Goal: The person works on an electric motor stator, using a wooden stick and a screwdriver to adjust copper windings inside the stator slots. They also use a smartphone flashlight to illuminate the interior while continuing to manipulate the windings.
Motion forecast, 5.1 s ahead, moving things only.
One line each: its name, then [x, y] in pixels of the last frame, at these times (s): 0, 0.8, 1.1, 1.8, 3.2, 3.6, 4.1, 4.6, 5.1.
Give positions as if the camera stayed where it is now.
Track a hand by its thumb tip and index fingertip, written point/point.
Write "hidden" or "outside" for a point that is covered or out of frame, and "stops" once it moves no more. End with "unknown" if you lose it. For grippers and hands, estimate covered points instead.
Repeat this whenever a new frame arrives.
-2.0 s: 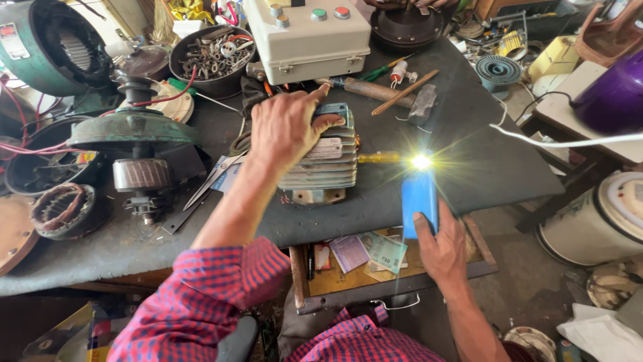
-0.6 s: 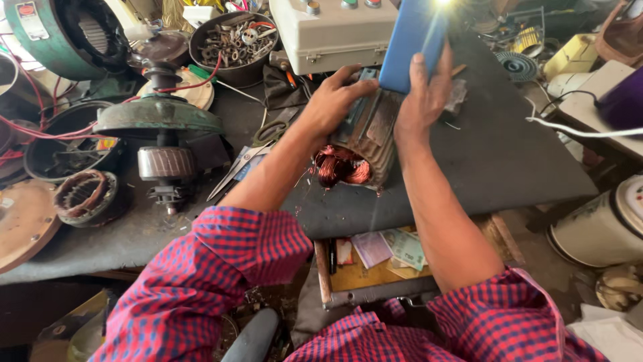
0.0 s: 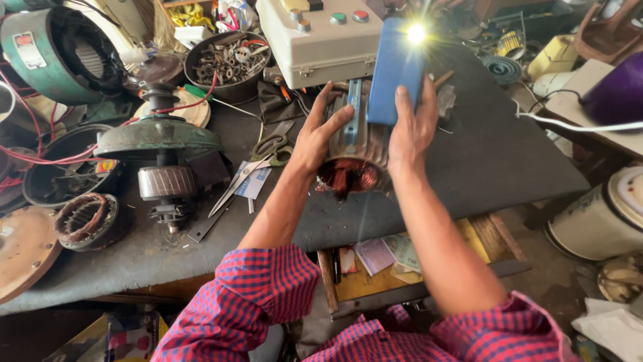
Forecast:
blue smartphone: [396, 72] [430, 163] [413, 205] [433, 175] [442, 185] stops
left hand: [353, 105]/[334, 76] [353, 193]/[290, 168] [346, 189]/[290, 165] [347, 189]/[291, 160] [350, 196]/[300, 159] [351, 186]/[298, 162] [349, 184]/[304, 163] [350, 187]/[300, 158] [394, 112]/[405, 68]
right hand: [400, 76]/[425, 58] [432, 175]/[452, 151] [422, 223]/[428, 195] [451, 194]/[441, 169] [353, 212]/[353, 175] [354, 222]/[354, 182] [368, 197]/[364, 161] [358, 192]/[355, 160] [352, 193]/[357, 159]

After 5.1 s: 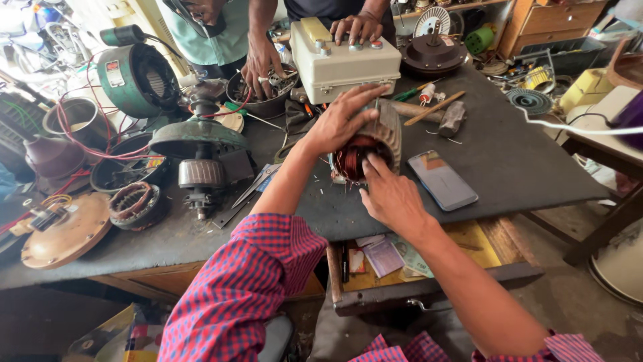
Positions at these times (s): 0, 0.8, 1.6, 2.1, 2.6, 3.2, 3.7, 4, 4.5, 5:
finned electric motor with copper windings: [368, 144] [366, 130] [366, 129] [363, 128] [365, 127] [364, 124] [362, 122] [365, 122] stops
left hand: [391, 107]/[401, 71] [396, 68]/[406, 53] [395, 69]/[405, 54] [395, 69]/[405, 54] [395, 65]/[406, 53] [399, 59]/[409, 52] [400, 57]/[411, 52] [401, 55]/[410, 51] [401, 56]/[410, 52] [397, 60]/[406, 54]
right hand: [361, 191]/[366, 160] [372, 163]/[366, 145] [371, 152]/[364, 126] [372, 148]/[373, 143] [377, 145]/[376, 143] [383, 131]/[379, 123] [378, 138]/[375, 132] [375, 137]/[366, 134] [373, 127]/[369, 133] [388, 156]/[374, 136]

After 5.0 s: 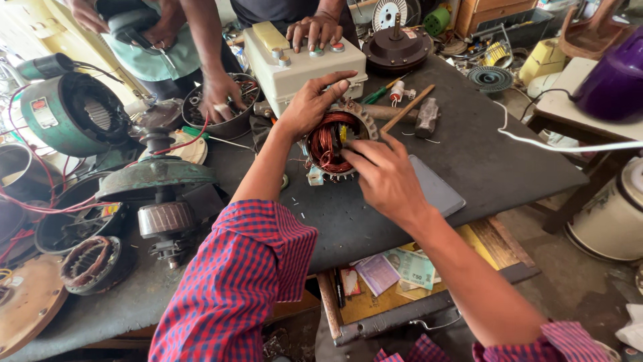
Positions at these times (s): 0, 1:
left hand: [360, 73]/[368, 62] [349, 86]/[357, 73]
right hand: [365, 171]/[347, 152] [376, 91]/[362, 102]

